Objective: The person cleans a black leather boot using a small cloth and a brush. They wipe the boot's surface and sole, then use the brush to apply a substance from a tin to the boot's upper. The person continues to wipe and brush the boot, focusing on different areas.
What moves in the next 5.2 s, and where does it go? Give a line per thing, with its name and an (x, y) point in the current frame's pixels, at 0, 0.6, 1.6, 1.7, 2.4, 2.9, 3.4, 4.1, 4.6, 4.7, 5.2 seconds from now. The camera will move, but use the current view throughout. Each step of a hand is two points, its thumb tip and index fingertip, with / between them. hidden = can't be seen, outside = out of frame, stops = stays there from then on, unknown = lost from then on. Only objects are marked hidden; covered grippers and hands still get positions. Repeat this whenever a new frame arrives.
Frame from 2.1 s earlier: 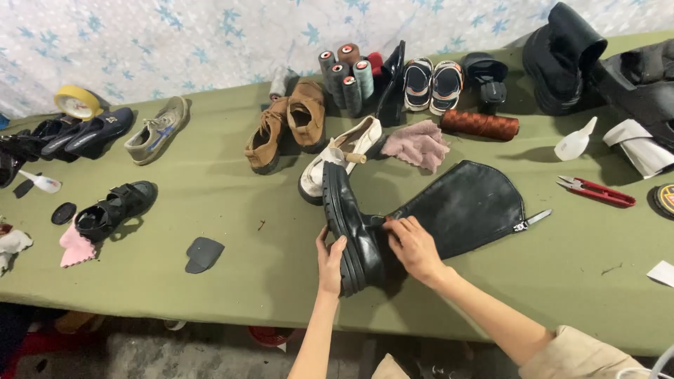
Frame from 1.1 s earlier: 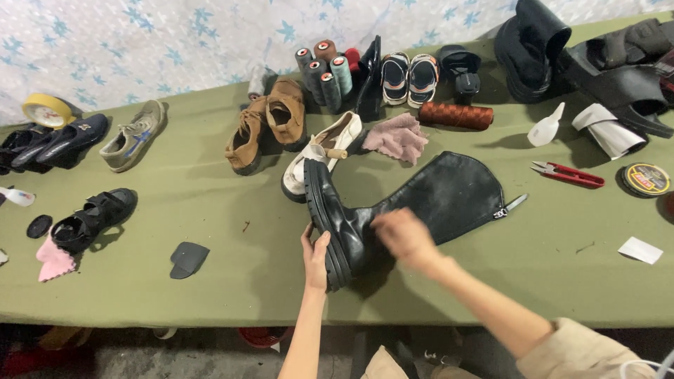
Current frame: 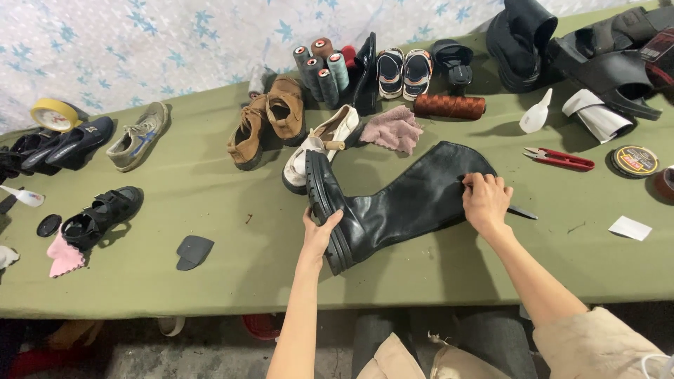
small brown polishing cloth: (464, 181) (363, 220) (321, 187) (328, 202) (353, 229) (356, 246) (364, 252) (387, 242) (356, 231) (367, 229) (408, 211)
left hand: (346, 208)/(308, 209) (340, 206)/(308, 209) (315, 208)/(306, 207) (317, 206)/(307, 207) (320, 204)/(306, 206) stops
right hand: (469, 191)/(472, 184) (375, 228)/(371, 224) (335, 188)/(324, 185) (338, 200)/(327, 198) (364, 227)/(353, 224) (367, 243)/(357, 242) (369, 249)/(364, 250) (391, 238)/(388, 241) (363, 240)/(362, 235) (371, 239)/(371, 233) (415, 217)/(417, 215)

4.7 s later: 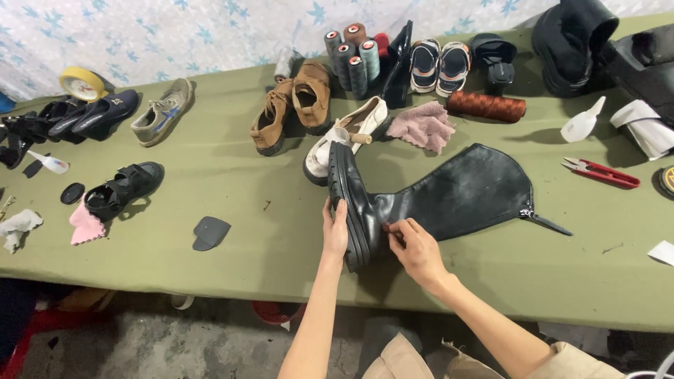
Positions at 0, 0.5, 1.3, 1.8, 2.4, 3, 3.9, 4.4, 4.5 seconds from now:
small brown polishing cloth: (388, 227) (431, 213) (444, 200) (404, 216) (511, 186) (395, 218) (500, 174) (463, 177) (482, 172)
right hand: (391, 238)/(392, 233) (438, 220)/(441, 218) (444, 206)/(446, 193) (404, 225)/(403, 218) (510, 196)/(510, 192) (399, 228)/(393, 222) (502, 176)/(498, 171) (468, 186)/(462, 178) (487, 179)/(479, 172)

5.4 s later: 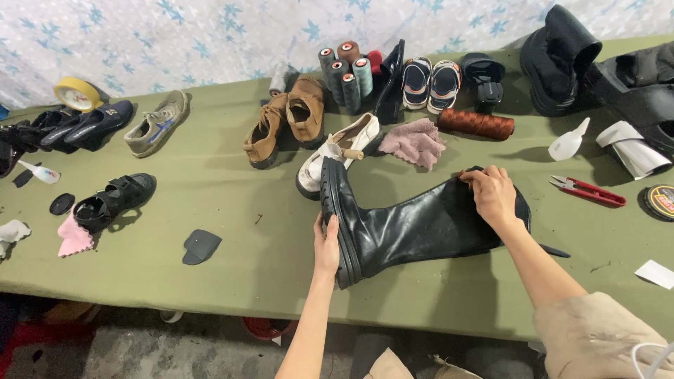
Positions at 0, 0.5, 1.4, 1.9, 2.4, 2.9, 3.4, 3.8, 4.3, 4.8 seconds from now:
tall black leather boot: (411, 225) (410, 227) (421, 222) (423, 219) (407, 227) (407, 228) (412, 220) (408, 228) (411, 225) (403, 226)
small brown polishing cloth: (464, 177) (422, 189) (372, 213) (385, 214) (406, 205) (431, 197) (399, 223) (418, 210) (488, 198) (632, 183)
right hand: (473, 184)/(466, 178) (426, 193)/(420, 187) (377, 222)/(370, 212) (390, 227)/(384, 221) (409, 217)/(403, 212) (430, 202)/(426, 199) (400, 235)/(395, 228) (419, 223)/(415, 218) (486, 208)/(484, 204) (644, 192)/(630, 180)

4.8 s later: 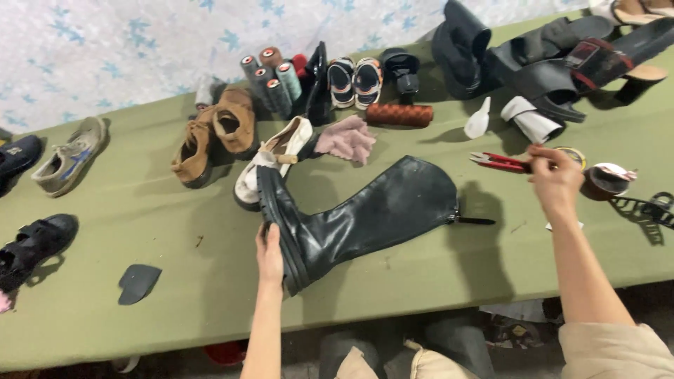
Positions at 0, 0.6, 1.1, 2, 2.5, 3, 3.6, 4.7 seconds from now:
tall black leather boot: (345, 224) (348, 222) (360, 215) (346, 224) (352, 227) (358, 222) (351, 225) (359, 228)
small brown polishing cloth: (532, 154) (421, 197) (322, 235) (273, 189) (302, 252) (293, 222) (308, 267) (305, 202)
left hand: (274, 227)/(267, 224) (271, 226)/(265, 223) (271, 221)/(262, 224) (276, 227)/(266, 225) (279, 227)/(266, 225) (276, 224)/(265, 226) (277, 226)/(265, 224) (296, 243)/(267, 222)
right hand: (542, 160)/(530, 151) (601, 169)/(595, 161) (332, 246)/(324, 240) (281, 192)/(274, 191) (310, 260)/(302, 261) (304, 225)/(295, 224) (319, 270)/(309, 272) (308, 201)/(310, 206)

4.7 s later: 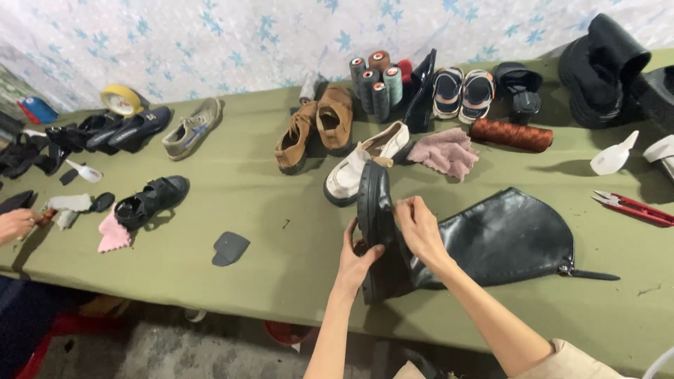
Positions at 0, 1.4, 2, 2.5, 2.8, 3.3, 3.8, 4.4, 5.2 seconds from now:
tall black leather boot: (453, 245) (455, 250) (453, 253) (456, 255) (457, 256) (455, 257) (457, 258) (454, 257) (444, 256)
small brown polishing cloth: (398, 207) (405, 213) (407, 218) (405, 224) (408, 224) (409, 238) (415, 226) (385, 235) (396, 171)
left hand: (387, 246)/(355, 219) (383, 251)/(363, 218) (386, 244)/(371, 220) (381, 226)/(374, 220) (386, 225)/(375, 220) (383, 227)/(373, 220) (377, 220)/(369, 221) stops
right hand: (402, 207)/(401, 212) (392, 209)/(399, 225) (391, 217)/(400, 219) (383, 233)/(404, 213) (386, 233)/(402, 214) (383, 253)/(404, 215) (414, 223)/(418, 220) (389, 240)/(386, 238) (399, 173)/(397, 171)

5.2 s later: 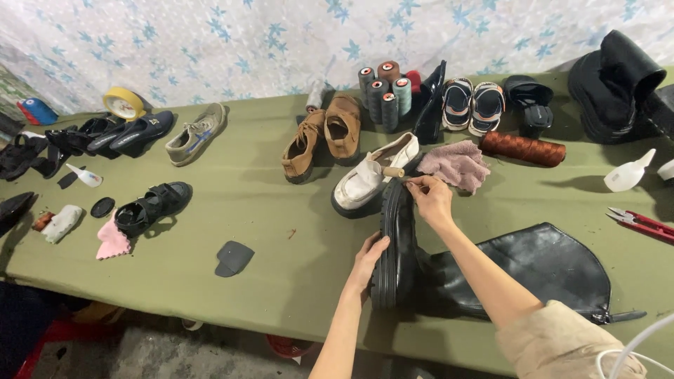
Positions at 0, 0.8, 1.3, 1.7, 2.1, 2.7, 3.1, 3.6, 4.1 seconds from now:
tall black leather boot: (463, 274) (469, 276) (468, 276) (475, 276) (478, 277) (473, 269) (475, 252) (479, 250) (456, 259)
small brown polishing cloth: (409, 183) (399, 272) (416, 309) (415, 234) (424, 262) (483, 255) (478, 249) (412, 231) (390, 230)
left hand: (394, 237)/(383, 232) (390, 236)/(381, 234) (390, 240)/(383, 235) (393, 237)/(382, 234) (400, 241)/(384, 234) (398, 256)/(390, 221) (419, 273)/(386, 207) (399, 278)/(367, 202) (354, 203)/(347, 167)
right hand: (412, 185)/(410, 182) (403, 273)/(397, 272) (419, 312)/(415, 311) (425, 237)/(415, 233) (432, 265)/(422, 263) (490, 250)/(484, 245) (483, 249)/(481, 244) (421, 219)/(416, 210) (396, 227)/(403, 209)

